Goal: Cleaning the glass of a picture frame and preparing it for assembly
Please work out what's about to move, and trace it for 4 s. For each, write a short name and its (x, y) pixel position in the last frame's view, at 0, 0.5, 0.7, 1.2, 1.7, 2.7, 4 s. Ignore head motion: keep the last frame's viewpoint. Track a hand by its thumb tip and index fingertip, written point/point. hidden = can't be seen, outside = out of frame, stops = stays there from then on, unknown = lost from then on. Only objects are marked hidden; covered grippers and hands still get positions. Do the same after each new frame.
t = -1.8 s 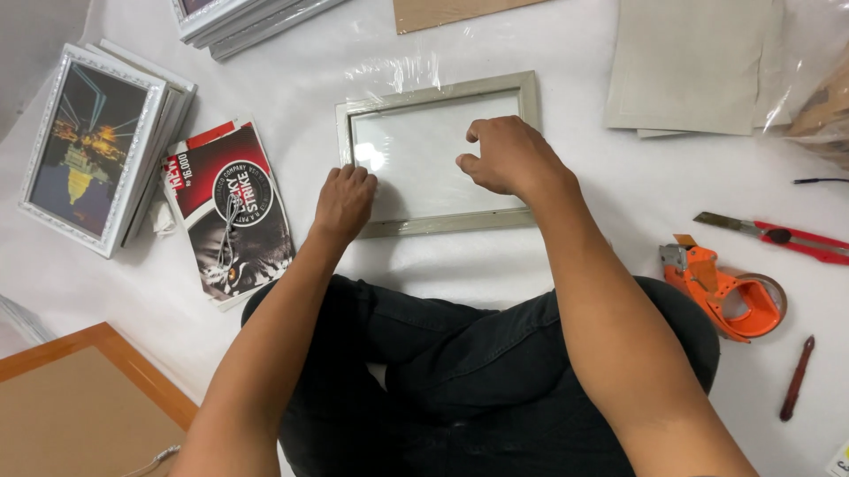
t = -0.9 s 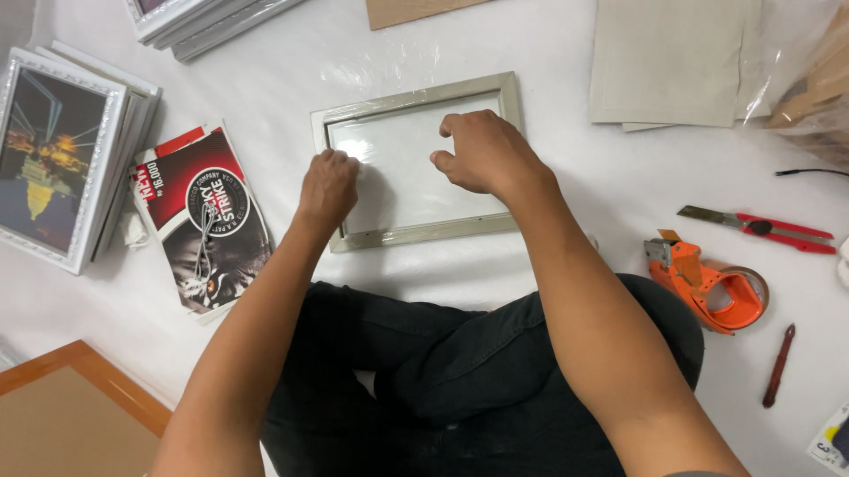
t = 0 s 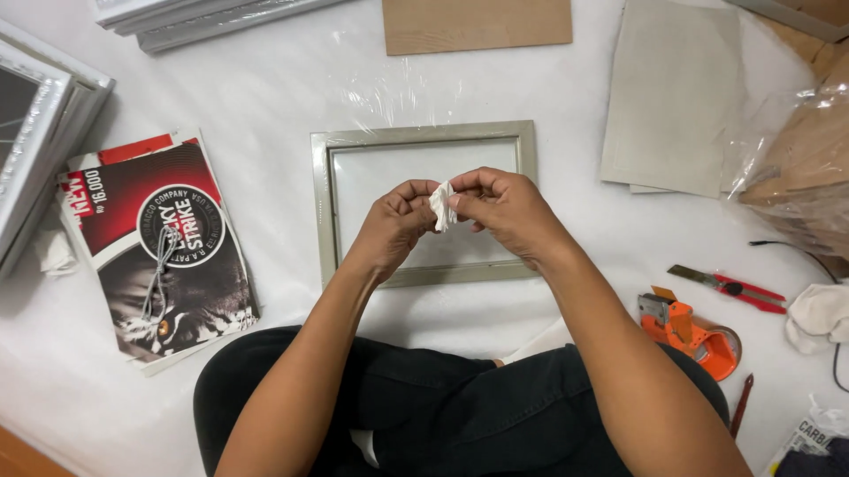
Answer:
small folded white tissue: (442, 207) (452, 196) (449, 196) (446, 194) (451, 180) (446, 183) (448, 192)
left hand: (440, 207)/(442, 188) (448, 194)/(443, 192) (439, 190)/(437, 189) (432, 183)/(427, 170) (442, 191)/(420, 170) (441, 198)/(439, 168) (445, 198)/(444, 176)
right hand: (452, 204)/(449, 189) (461, 187)/(463, 187) (460, 186)/(462, 187) (455, 193)/(458, 188) (465, 186)/(471, 184) (455, 192)/(457, 162) (453, 202)/(451, 191)

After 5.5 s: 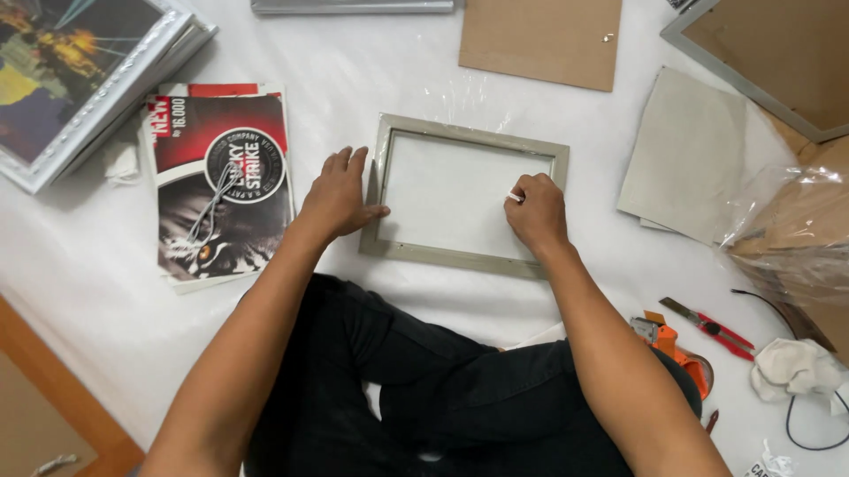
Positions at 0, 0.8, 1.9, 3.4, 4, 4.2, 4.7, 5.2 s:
small folded white tissue: (515, 197) (434, 229) (413, 181) hidden (433, 205) (446, 163) (453, 126) (464, 199)
left hand: (387, 210)/(362, 151) (405, 176)/(392, 159) (399, 169)/(398, 157) (411, 161)/(404, 145) (422, 164)/(404, 141) (426, 165)/(405, 142) (421, 166)/(406, 145) (437, 148)/(442, 125)
right hand: (512, 204)/(514, 202) (442, 228)/(438, 224) (415, 187)/(413, 187) (425, 170)/(423, 168) (438, 203)/(435, 205) (456, 164)/(452, 164) (461, 131)/(458, 128) (475, 201)/(468, 202)

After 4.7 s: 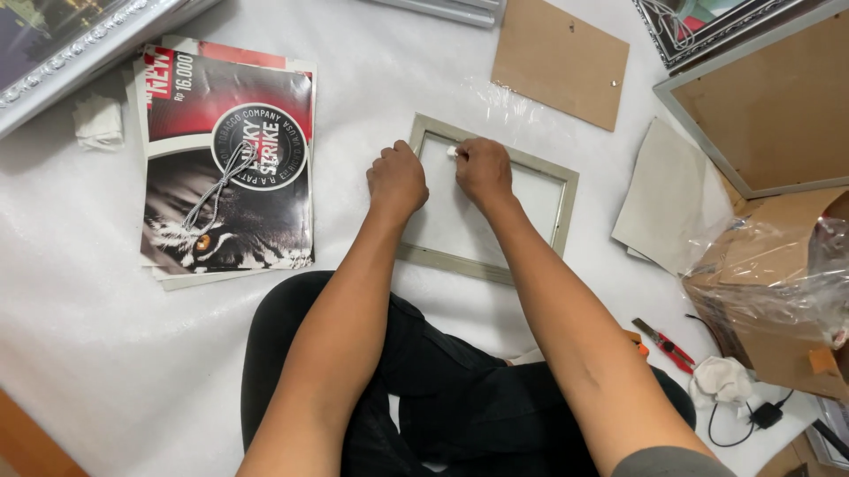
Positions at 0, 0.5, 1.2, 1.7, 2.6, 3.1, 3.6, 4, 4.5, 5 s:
small folded white tissue: (452, 152) (462, 227) (471, 180) (474, 151) (484, 212) (492, 152) (487, 195) (486, 233) (494, 192) (500, 166)
left hand: (414, 187)/(399, 162) (446, 174)/(452, 152) (455, 186)/(456, 181) (452, 188)/(456, 181) (465, 194)/(463, 184) (462, 198)/(464, 182) (461, 194)/(457, 185) (474, 221)/(464, 173) (470, 220)/(461, 179) (469, 217)/(461, 187)
right hand: (461, 159)/(457, 155) (473, 231)/(464, 231) (481, 177)/(476, 179) (486, 156)/(481, 157) (490, 218)/(484, 216) (502, 158)/(497, 160) (497, 202)/(492, 202) (497, 244)/(489, 241) (504, 199)/(499, 202) (513, 172)/(506, 171)

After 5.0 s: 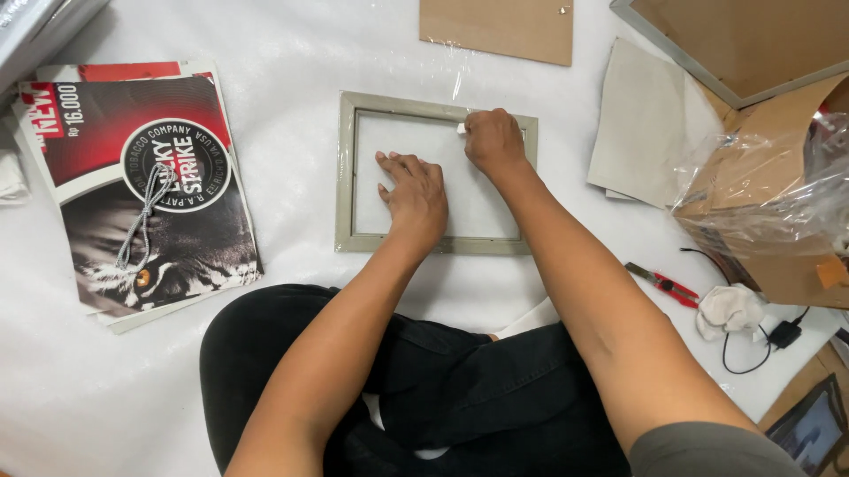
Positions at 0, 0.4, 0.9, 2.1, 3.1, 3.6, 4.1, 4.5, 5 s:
small folded white tissue: (462, 129) (466, 188) (461, 222) (483, 203) (516, 137) (512, 155) (512, 222) (487, 213) (368, 223)
left hand: (433, 197)/(417, 165) (437, 207)/(421, 166) (454, 217)/(437, 162) (459, 217)/(446, 164) (461, 215)/(448, 163) (460, 214)/(448, 161) (456, 182)/(425, 142) (384, 152)/(352, 139) (389, 156)/(358, 131)
right hand: (478, 132)/(470, 133) (480, 194)/(474, 197) (476, 231)/(470, 228) (496, 208)/(491, 209) (531, 142)/(520, 147) (525, 166)/(521, 167) (525, 231)/(514, 234) (503, 223)/(491, 232) (375, 238)/(372, 238)

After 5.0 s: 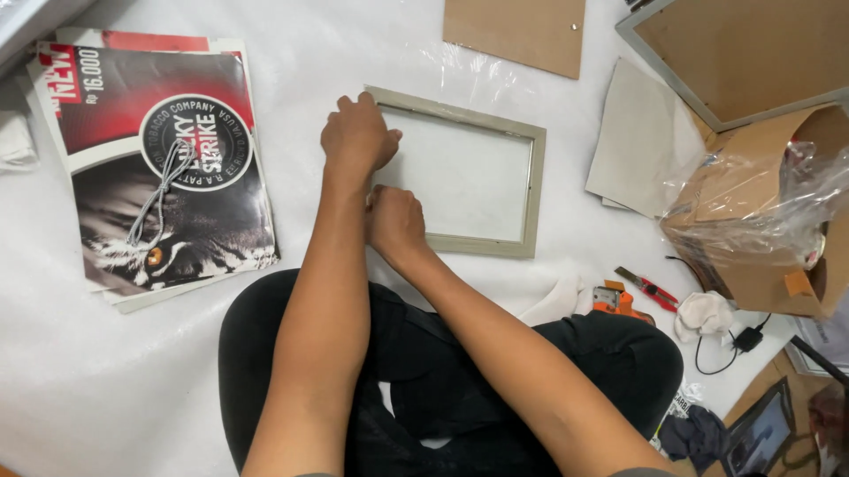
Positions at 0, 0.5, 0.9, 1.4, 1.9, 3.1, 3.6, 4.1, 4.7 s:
small folded white tissue: (369, 199) (479, 189) (530, 184) (388, 143) (471, 144) (377, 107) (485, 131) (509, 141) (378, 112)
left hand: (392, 137)/(363, 111) (381, 161)/(356, 123) (371, 141)/(364, 133) (366, 136)/(361, 123) (372, 147)/(357, 118) (364, 134)/(353, 117) (368, 151)/(351, 123) (370, 131)/(354, 122) (368, 144)/(351, 116)
right hand: (375, 214)/(371, 215) (480, 199)/(479, 201) (532, 195)/(532, 198) (392, 154)/(389, 154) (471, 157)/(471, 158) (382, 117)/(378, 120) (487, 144)/(487, 144) (510, 152)/(510, 153) (387, 121)/(382, 117)

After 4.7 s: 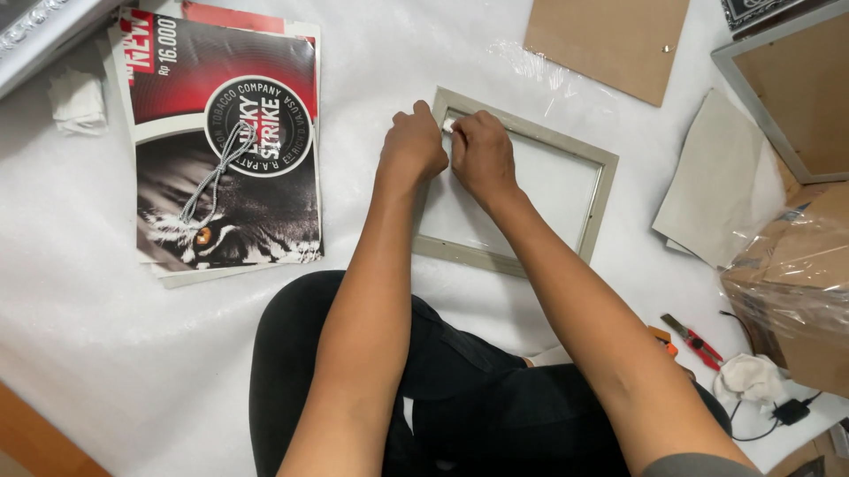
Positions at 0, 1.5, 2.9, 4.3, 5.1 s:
small folded white tissue: (450, 125) (461, 216) (507, 117) (493, 190) (527, 132)
left hand: (434, 155)/(420, 124) (422, 145)/(421, 105) (466, 174)/(468, 162) (464, 187)/(459, 130) (458, 188)/(462, 140)
right hand: (458, 135)/(454, 130) (471, 223)/(467, 223) (491, 152)/(511, 123) (504, 199)/(498, 201) (540, 136)/(533, 132)

